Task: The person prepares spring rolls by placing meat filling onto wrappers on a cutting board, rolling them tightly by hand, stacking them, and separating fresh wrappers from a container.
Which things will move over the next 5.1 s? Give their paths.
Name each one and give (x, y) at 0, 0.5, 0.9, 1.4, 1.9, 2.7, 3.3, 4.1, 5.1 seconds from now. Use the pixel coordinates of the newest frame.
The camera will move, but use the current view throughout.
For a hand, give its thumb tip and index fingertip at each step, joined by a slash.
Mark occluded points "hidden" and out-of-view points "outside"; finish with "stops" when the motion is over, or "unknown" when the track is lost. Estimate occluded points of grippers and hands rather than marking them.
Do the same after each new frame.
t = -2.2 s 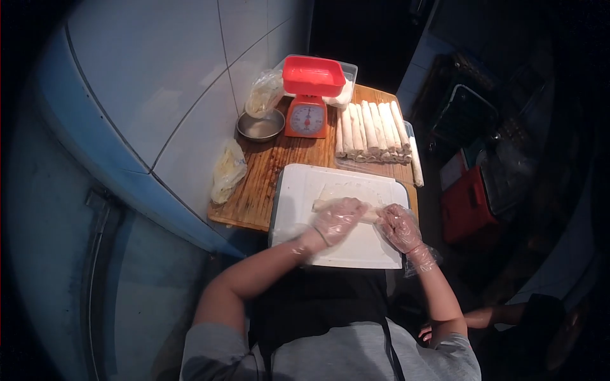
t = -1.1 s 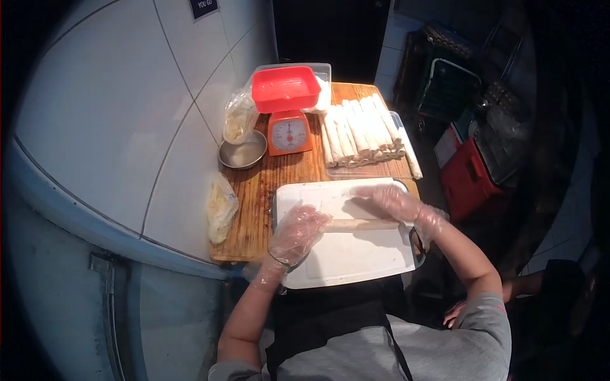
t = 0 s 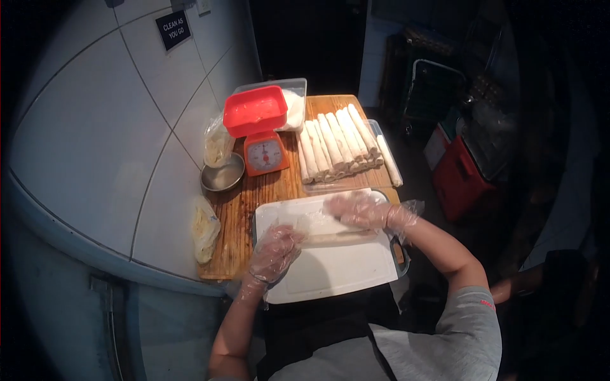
spring roll: (332, 237) (342, 236) (343, 232) (339, 224) (336, 216) (323, 204) (332, 208) (385, 202) (398, 156)
left hand: (298, 252)/(302, 237) (334, 275)/(336, 241) (328, 246)/(335, 225) (334, 237)/(340, 220) (329, 234)/(334, 214) (309, 216)/(306, 190) (310, 215)/(312, 199) (301, 213)/(297, 192) (301, 215)/(301, 195)
right hand: (342, 225)/(327, 207) (358, 264)/(355, 232) (358, 239)/(353, 225) (347, 231)/(347, 224) (343, 225)/(345, 219) (346, 204)/(340, 189) (359, 208)/(357, 182) (392, 203)/(380, 198) (391, 159)/(388, 156)

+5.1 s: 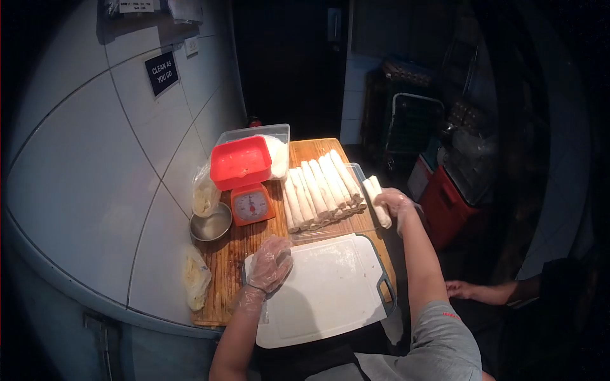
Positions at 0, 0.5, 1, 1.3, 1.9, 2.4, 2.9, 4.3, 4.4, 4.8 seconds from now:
spring roll: (380, 198) (426, 248) (433, 264) (463, 228) hidden hidden hidden hidden hidden hidden
spring roll: (375, 202) (422, 244) (430, 260) (460, 224) hidden hidden hidden hidden hidden hidden
crumpled plastic bag with yellow filling: (196, 278) (196, 278) (196, 278) (196, 278) (196, 278) (192, 266) (178, 184) (183, 181) stops
left hand: (289, 264)/(288, 246) (288, 263)/(290, 248) (288, 261)/(288, 248) (289, 262)/(288, 249) (289, 261)/(290, 248) (203, 281)/(196, 263) (183, 202)/(183, 193) (209, 190)/(202, 171) stops
right hand: (374, 202)/(371, 198) (428, 246)/(426, 232) (444, 256)/(441, 246) (431, 267)/(428, 252) (336, 285)/(340, 257) (341, 282)/(340, 260) stops

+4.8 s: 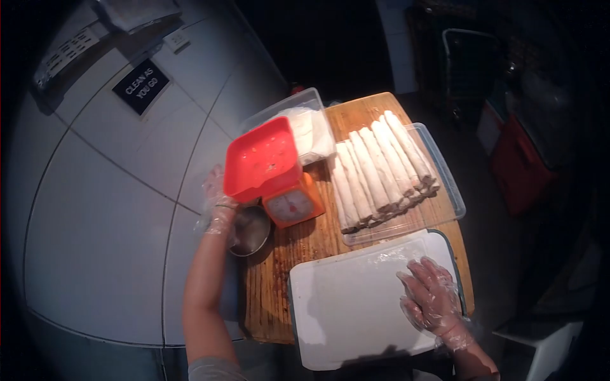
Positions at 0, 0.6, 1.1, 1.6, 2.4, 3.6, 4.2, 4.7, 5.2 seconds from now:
crumpled plastic bag with yellow filling: (212, 186) (223, 208) stops
clear plastic container of wrappers: (298, 130) (298, 130) (298, 130) (298, 130) (298, 130) (298, 130) (298, 130) (283, 123) (399, 82)
left hand: (242, 191)/(230, 170) (292, 320)/(288, 293) (321, 337)/(309, 316) (315, 335)/(306, 318) (308, 306)/(294, 284) (303, 301)/(300, 287) (302, 306)/(309, 299) (301, 307)/(308, 299) (298, 310)/(304, 303)
right hand: (408, 301)/(404, 278) (408, 305)/(407, 282) (409, 231)/(406, 227) (388, 137)/(393, 121) (434, 268)/(442, 238) (433, 262)/(437, 239) (335, 108)/(339, 117) (318, 111)/(325, 114) (470, 80)/(463, 85)

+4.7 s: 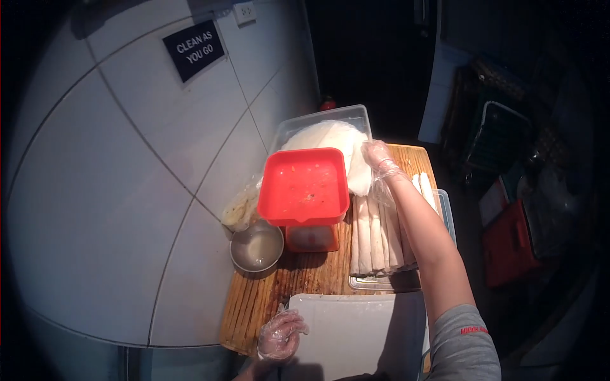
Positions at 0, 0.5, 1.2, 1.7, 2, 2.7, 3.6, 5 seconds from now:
clear plastic container of wrappers: (322, 145) (454, 162) (377, 350) stops
thin spring roll wrapper: hidden (490, 225) (426, 363) outside outside (476, 364) (480, 367) (373, 349)
thin spring roll wrapper: hidden hidden (369, 357) (369, 357) (369, 357) (365, 339) (366, 302) (365, 339)
left hand: (295, 333)/(304, 328) (295, 338)/(304, 333) outside outside outside/(357, 378) (330, 380)/(342, 369) (335, 301)/(333, 282) (350, 338)/(343, 317)
right hand: (360, 147)/(363, 151) (509, 183)/(500, 182) (436, 346)/(435, 333) (415, 373)/(413, 364) (435, 377)/(435, 372) (513, 341)/(512, 333) (509, 346)/(508, 339) (401, 352)/(402, 321)

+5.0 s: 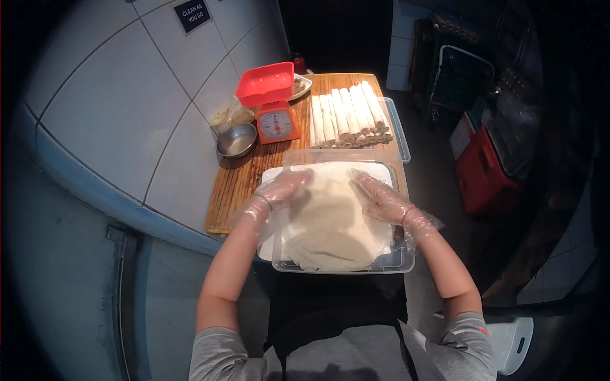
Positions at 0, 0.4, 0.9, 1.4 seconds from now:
thin spring roll wrapper: (335, 205) (337, 190) (341, 211) (341, 204)
thin spring roll wrapper: (329, 200) (334, 187) (338, 213) (337, 216)
left hand: (310, 186)/(305, 177) (308, 194)/(307, 158) (344, 238)/(332, 195) (315, 228)/(319, 199)
right hand: (365, 211)/(356, 175) (361, 194)/(366, 156) (352, 222)/(355, 178) (365, 231)/(360, 177)

